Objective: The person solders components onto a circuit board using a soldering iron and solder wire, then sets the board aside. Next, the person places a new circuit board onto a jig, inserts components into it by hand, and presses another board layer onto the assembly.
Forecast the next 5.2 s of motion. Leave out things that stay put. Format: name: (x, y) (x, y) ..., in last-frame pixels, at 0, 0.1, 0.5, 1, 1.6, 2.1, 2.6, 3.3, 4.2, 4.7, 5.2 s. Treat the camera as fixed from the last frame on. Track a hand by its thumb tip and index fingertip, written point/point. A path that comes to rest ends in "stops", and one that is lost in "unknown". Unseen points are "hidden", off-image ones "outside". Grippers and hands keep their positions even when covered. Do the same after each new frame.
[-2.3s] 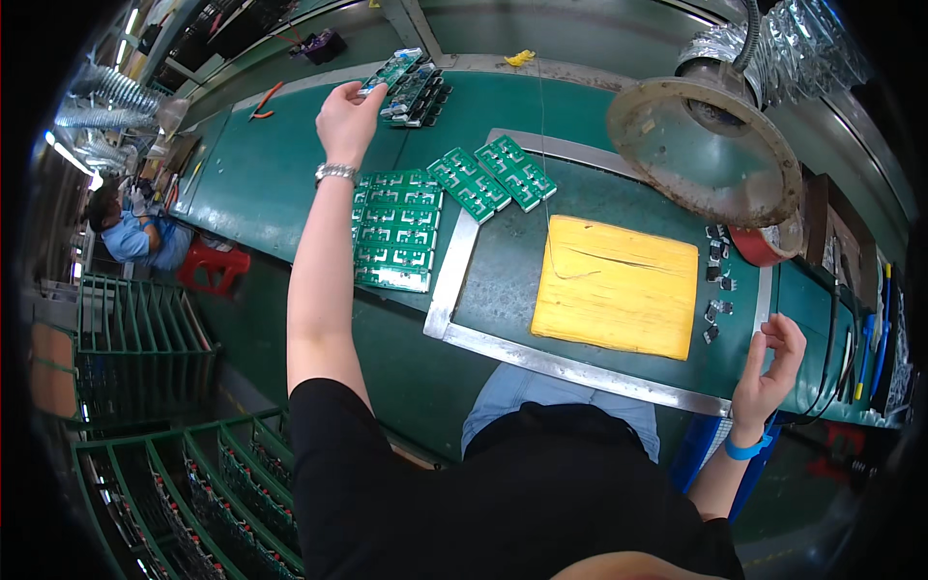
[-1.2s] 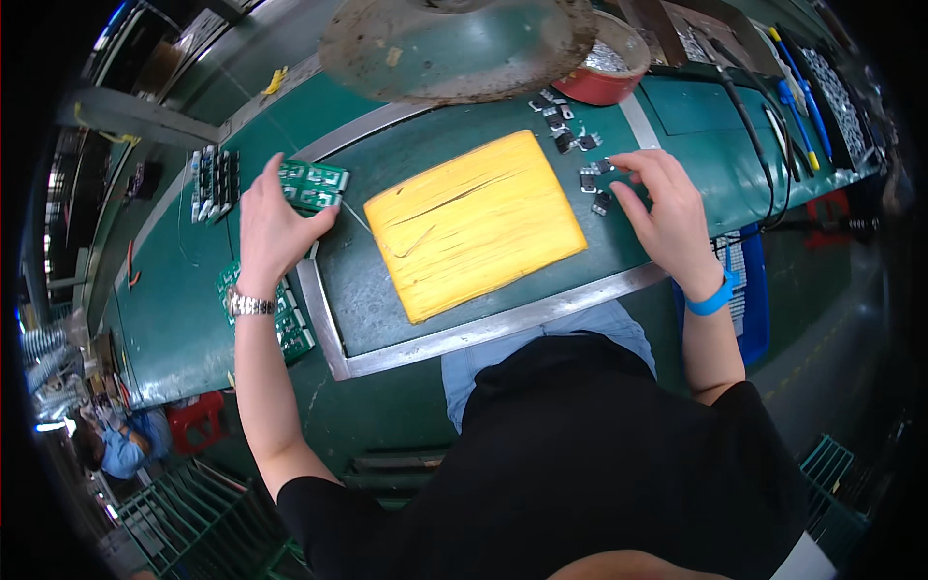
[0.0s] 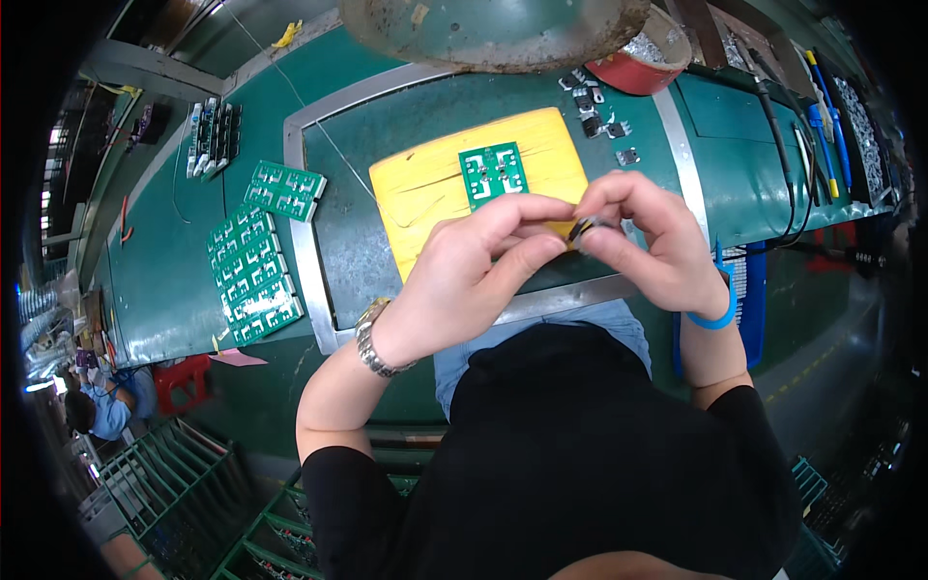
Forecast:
green circuit board: (494, 181) (494, 181) (494, 181) (494, 181) (494, 181) (494, 181) (494, 181) (494, 181) (494, 181) (503, 203) (504, 209)
black transistor with metal tab: (583, 228) (565, 236) (451, 163) (452, 175) stops
black transistor with metal tab: (592, 225) (577, 233) (532, 149) (525, 155) (524, 154) (524, 155) (523, 156) (523, 157) (524, 158) stops
left hand: (545, 245)/(556, 209) (548, 248)/(549, 221) (453, 174)/(451, 153) (453, 182)/(451, 169) stops
right hand: (593, 221)/(587, 198) (568, 248)/(558, 220) (545, 158)/(541, 146) (544, 166)/(540, 150) (545, 170)/(541, 155) (541, 169)/(542, 156) (543, 171)/(541, 158) (542, 172)/(539, 158) (543, 176)/(538, 165) (562, 174)/(542, 153) (634, 157)/(641, 138)

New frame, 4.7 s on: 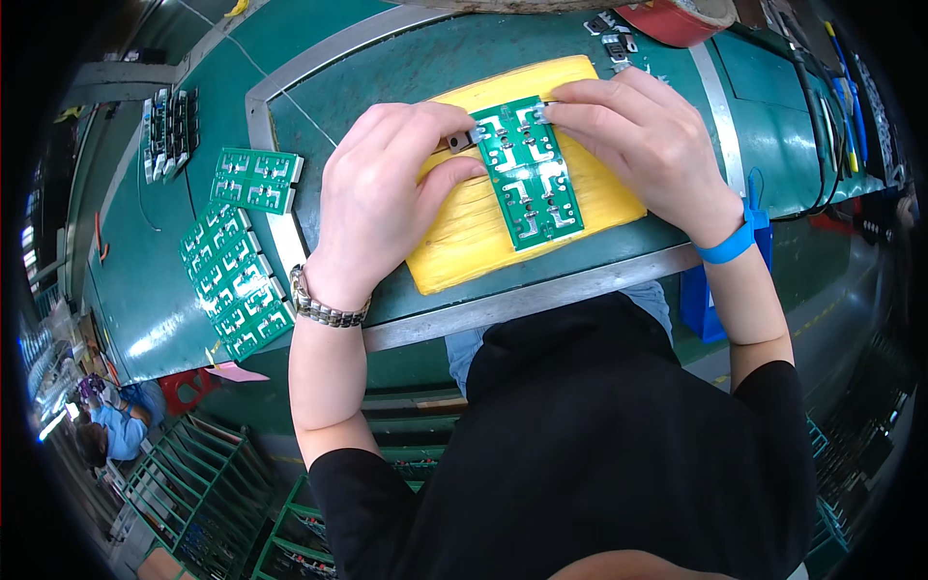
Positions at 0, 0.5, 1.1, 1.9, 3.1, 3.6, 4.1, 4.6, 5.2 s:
black transistor with metal tab: hidden hidden hidden (583, 77) (474, 155) (475, 167) stops
black transistor with metal tab: hidden (649, 84) (681, 103) (641, 109) (568, 135) stops
left hand: (464, 162)/(465, 119) (450, 148)/(458, 111) (614, 68)/(606, 49) (580, 71)/(567, 54) (477, 175)/(465, 144) (464, 180)/(461, 163) (471, 180)/(468, 163) (473, 182)/(472, 166) (464, 181)/(463, 158)
right hand: (590, 131)/(567, 107) (667, 113)/(674, 92) (702, 102)/(681, 97) (636, 120)/(635, 94) (579, 146)/(575, 126) (580, 147)/(573, 132) (580, 150)/(573, 136) (581, 149)/(572, 135) (612, 133)/(612, 116)

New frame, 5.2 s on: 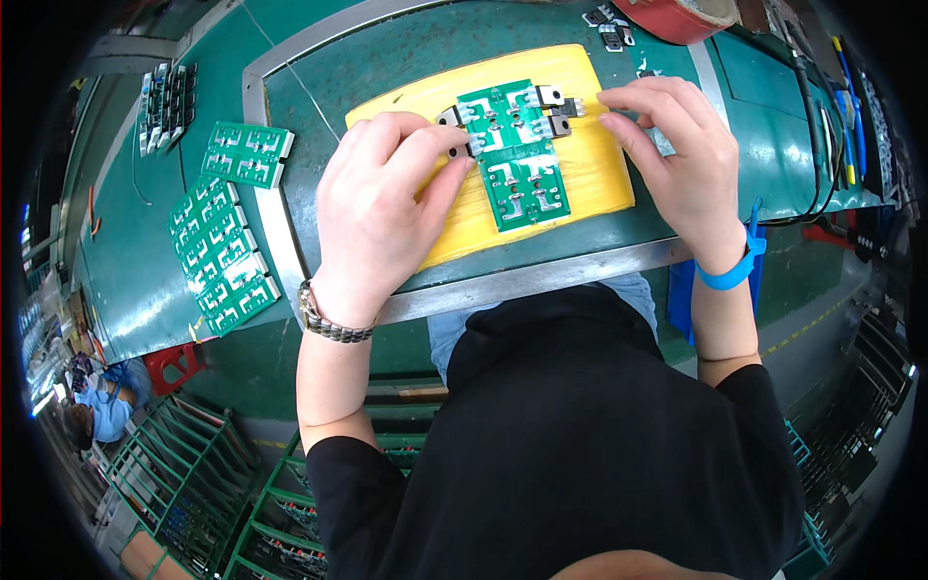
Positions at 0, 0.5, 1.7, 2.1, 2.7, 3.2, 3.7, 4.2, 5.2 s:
black transistor with metal tab: (571, 107) (605, 153) (476, 173) (473, 175) (466, 182) (476, 168) (470, 171) (465, 172) hidden
black transistor with metal tab: (648, 77) (648, 77) (580, 155) (567, 166) (563, 155) stops
left hand: (454, 162)/(453, 140) (510, 184)/(509, 153) (464, 189)/(470, 179) (466, 198)/(470, 186) (458, 200)/(457, 196) (470, 196)/(482, 176) (455, 200)/(475, 176) (452, 204)/(474, 175) (521, 180)/(532, 141)
right hand: (604, 123)/(605, 105) (624, 166)/(635, 139) (611, 155)/(602, 142) (585, 176)/(575, 165) (584, 163)/(573, 153) (584, 167)/(571, 157) (587, 164)/(577, 156) (633, 67)/(631, 24) (624, 74)/(627, 44)

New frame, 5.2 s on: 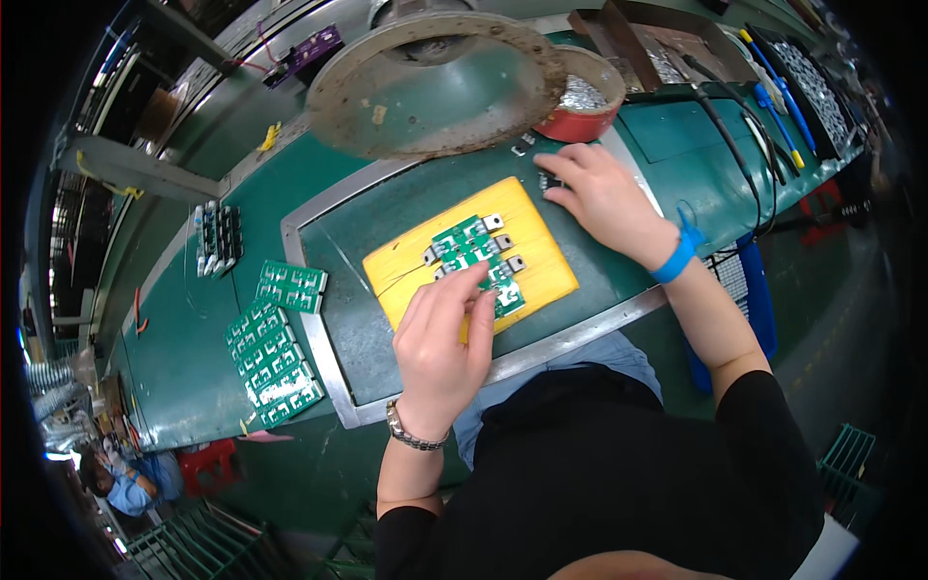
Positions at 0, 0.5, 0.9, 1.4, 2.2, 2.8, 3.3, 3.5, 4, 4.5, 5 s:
black transistor with metal tab: (550, 181) (487, 243) (425, 307) (404, 342) (389, 334) hidden hidden hidden (447, 321) (467, 320) (463, 319)
black transistor with metal tab: hidden hidden (540, 244) (517, 249) (524, 208) (552, 196) (589, 201) (594, 201) (546, 267) (530, 288) (529, 288)
left hand: (484, 296)/(482, 268) (477, 305)/(472, 272) (431, 316)/(415, 297) (406, 342)/(393, 328) (398, 336)/(380, 304) (442, 319)/(439, 288) (465, 324)/(460, 303) (463, 330)/(462, 301) (450, 331)/(439, 312) (466, 332)/(460, 321) (466, 332)/(462, 323)
right hand: (555, 189)/(550, 163) (500, 298)/(491, 277) (553, 246)/(544, 237) (527, 262)/(522, 247) (550, 220)/(550, 201) (564, 202)/(551, 178) (597, 193)/(588, 181) (596, 204)/(585, 187) (556, 272)/(546, 255) (542, 294)/(531, 285) (544, 295)/(529, 287)

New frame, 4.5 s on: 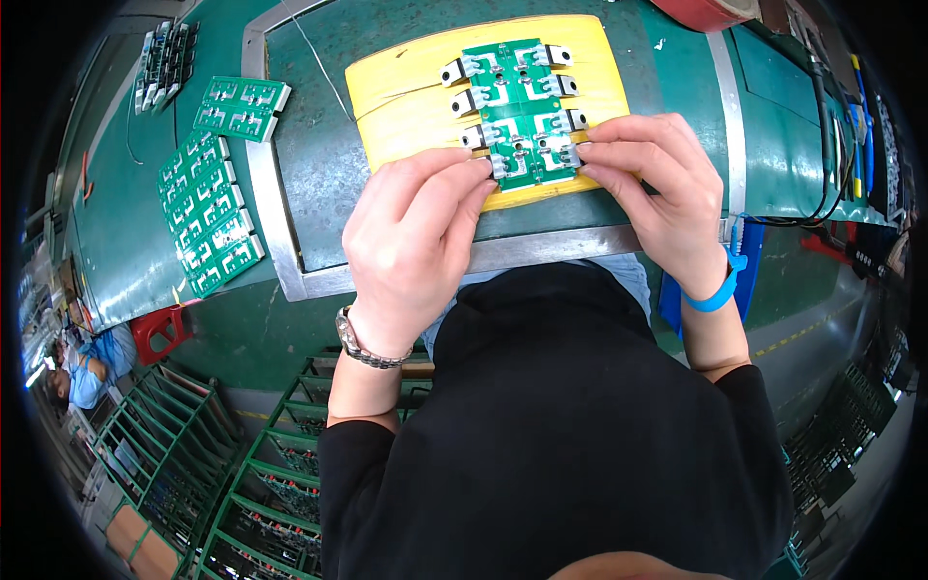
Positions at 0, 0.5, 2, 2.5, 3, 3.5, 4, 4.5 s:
black transistor with metal tab: (486, 170) (479, 167) (475, 169) (452, 177) (456, 172) (487, 167) (487, 169) (503, 143)
black transistor with metal tab: (583, 154) (581, 152) (575, 150) (556, 161) (563, 156) (582, 152) stops
left hand: (478, 186)/(477, 169) (477, 186)/(479, 172) (472, 187)/(475, 174) (453, 193)/(457, 182) (456, 191)/(460, 180) (476, 188)/(481, 175) (482, 194)/(475, 174) (516, 214)/(473, 106)
right hand: (593, 167)/(590, 150) (594, 169)/(585, 152) (591, 165)/(579, 154) (570, 177)/(563, 169) (579, 177)/(572, 170) (602, 172)/(585, 156) (605, 170)/(593, 152) (629, 95)/(629, 36)

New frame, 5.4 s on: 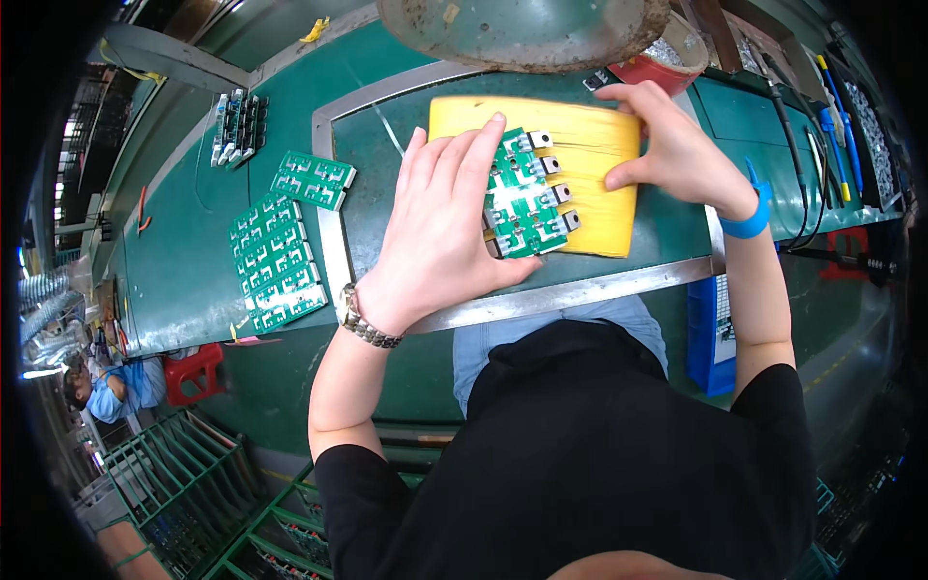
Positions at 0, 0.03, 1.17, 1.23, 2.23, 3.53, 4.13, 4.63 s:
green circuit board: (519, 194) (518, 196) (532, 173) (532, 173) hidden (600, 221) (555, 190) (557, 189)
yellow taped pad: (534, 174) (540, 172) (661, 137) (643, 143) (548, 199) (628, 255) (530, 190) (536, 187)
black transistor with metal tab: (477, 166) (477, 166) (477, 166) (477, 166) hidden (613, 277) (599, 227) (601, 226)
black transistor with metal tab: (539, 141) (538, 142) (544, 126) (544, 126) hidden hidden (589, 155) (590, 151)
black transistor with metal tab: (487, 187) (487, 187) (487, 187) (487, 187) hidden (570, 258) (573, 228) (575, 227)
black transistor with metal tab: (548, 165) (547, 167) (554, 145) (554, 145) hidden (632, 162) (567, 153) (566, 150)
black transistor with metal tab: (558, 193) (557, 194) (568, 166) (568, 166) hidden (600, 165) (540, 153) (540, 151)
black transistor with metal tab: (568, 220) (567, 222) (581, 187) (581, 187) hidden (571, 163) (514, 154) (514, 152)
left hand: (519, 253)/(500, 114) (518, 255)/(498, 116) (532, 237)/(483, 105) (515, 242)/(466, 113) (572, 281)/(542, 224) (541, 240)/(560, 196) (556, 259)/(547, 183) (501, 259)/(488, 130)
right hand: (613, 182)/(594, 94) (616, 176)/(602, 92) (737, 198)/(794, 183) (711, 212)/(766, 199) (528, 147)/(516, 96) (646, 226)/(655, 201) (637, 203)/(605, 185) (612, 234)/(625, 148)

